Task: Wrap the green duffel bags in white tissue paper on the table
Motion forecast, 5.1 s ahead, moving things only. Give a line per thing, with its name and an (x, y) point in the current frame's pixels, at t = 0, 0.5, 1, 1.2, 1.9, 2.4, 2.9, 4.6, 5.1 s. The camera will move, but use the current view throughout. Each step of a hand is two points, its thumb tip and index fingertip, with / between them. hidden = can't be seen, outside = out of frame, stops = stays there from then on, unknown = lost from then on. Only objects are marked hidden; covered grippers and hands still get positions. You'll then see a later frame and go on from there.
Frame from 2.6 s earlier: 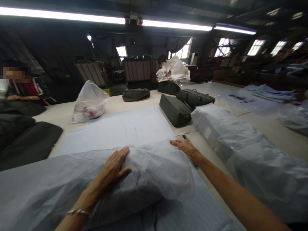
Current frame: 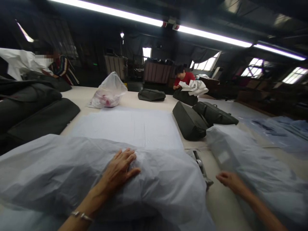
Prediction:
duffel bag wrapped in white tissue: (108, 183) (108, 177) (113, 174) (114, 174) (99, 191) (74, 191) (78, 186) (110, 184) (111, 186)
piece of clear tape: (215, 178) (125, 161) (133, 155) (134, 152) stops
left hand: (138, 169)/(136, 157) (132, 165)/(136, 157) (132, 165)/(135, 157) (132, 166)/(135, 158) (122, 162)/(123, 154) (63, 155)/(68, 151) (71, 141)/(73, 139) (82, 155)/(94, 156) (82, 154)/(94, 155)
right hand: (214, 174)/(220, 178) (132, 171)/(135, 165) (137, 153)/(137, 148) (133, 140)/(132, 135) (122, 143)/(130, 139) (71, 151)/(80, 152) (84, 145)/(91, 148) (206, 173)/(206, 176) (213, 186)/(217, 189)

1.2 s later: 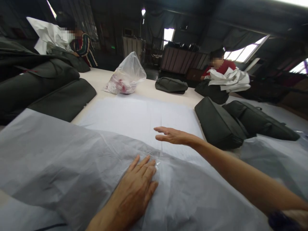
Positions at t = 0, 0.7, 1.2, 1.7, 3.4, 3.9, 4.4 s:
duffel bag wrapped in white tissue: (130, 189) (110, 213) (77, 209) (84, 195) (123, 193) (123, 194) (121, 201)
piece of clear tape: hidden hidden hidden hidden hidden (256, 225) (245, 172)
left hand: (153, 181)/(157, 170) (144, 179)/(144, 165) (68, 150)/(75, 144) (81, 130)/(84, 128) (92, 150)/(105, 152) (92, 148)/(105, 150) (95, 149)/(101, 134)
right hand: (155, 143)/(152, 133) (143, 147)/(149, 139) (78, 148)/(89, 149) (95, 139)/(103, 144) (246, 203)/(243, 205) (257, 226)/(263, 230) (244, 179)/(249, 186)

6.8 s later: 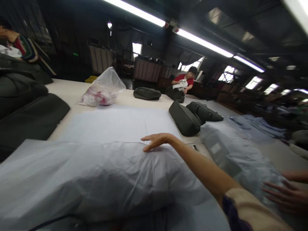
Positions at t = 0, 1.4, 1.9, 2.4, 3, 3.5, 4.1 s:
duffel bag wrapped in white tissue: (116, 183) (296, 184) (298, 220) stops
white tissue paper sheets: (159, 123) (159, 123) (159, 123) (159, 123) (175, 170) (170, 159) (169, 160)

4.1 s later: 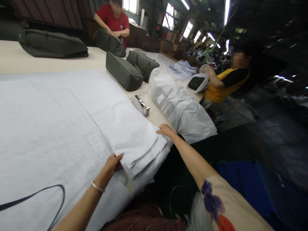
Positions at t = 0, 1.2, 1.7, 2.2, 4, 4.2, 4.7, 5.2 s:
white tissue paper sheets: (120, 119) (119, 121) (113, 114) (116, 118) (116, 126) (117, 123) (119, 123) (98, 108)
large white tissue paper sheet: (41, 141) (41, 141) (41, 141) (41, 141) outside outside outside outside
left hand: (124, 154)/(123, 153) (132, 156)/(130, 155) (129, 138)/(130, 137) (131, 148)/(132, 146) (131, 172)/(124, 181) (132, 171)/(128, 180) (123, 168)/(124, 167) (73, 164)/(59, 158)
right hand: (156, 133)/(159, 132) (160, 141)/(161, 141) (161, 151)/(160, 160) (160, 146)/(157, 150) (125, 159)/(126, 159) (125, 155)/(126, 157) (120, 148)/(121, 152) unknown

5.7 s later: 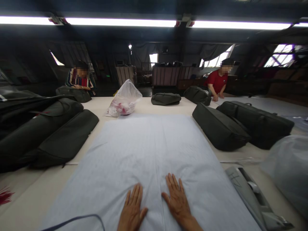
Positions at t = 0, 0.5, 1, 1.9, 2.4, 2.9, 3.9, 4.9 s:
white tissue paper sheets: (193, 164) (193, 164) (185, 154) (170, 140) (158, 133) stops
large white tissue paper sheet: (120, 167) (122, 158) (122, 150) (129, 142) (126, 143) (126, 143) (126, 145) (127, 151)
left hand: (142, 206)/(143, 190) (137, 202)/(143, 195) (160, 158)/(156, 149) (148, 140)/(148, 139) (145, 138)/(146, 137) (154, 147)/(153, 141) (153, 152)/(154, 144) (157, 149)/(155, 142)
right hand: (164, 193)/(166, 177) (164, 194)/(166, 176) (169, 164)/(169, 167) (166, 132)/(166, 129) (151, 135)/(153, 136) unknown

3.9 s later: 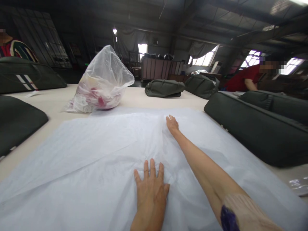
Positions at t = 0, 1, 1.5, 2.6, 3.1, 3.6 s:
large white tissue paper sheet: (101, 176) (103, 188) stops
left hand: (163, 183)/(161, 164) (172, 179)/(165, 159) (171, 172)/(165, 157) unknown
right hand: (168, 117)/(170, 115) (194, 162)/(190, 145) unknown

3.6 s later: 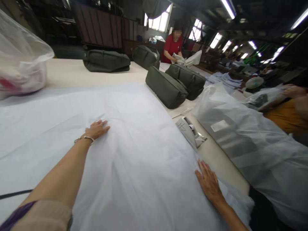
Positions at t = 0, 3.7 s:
right hand: (199, 171)/(200, 162) (111, 159)/(110, 146)

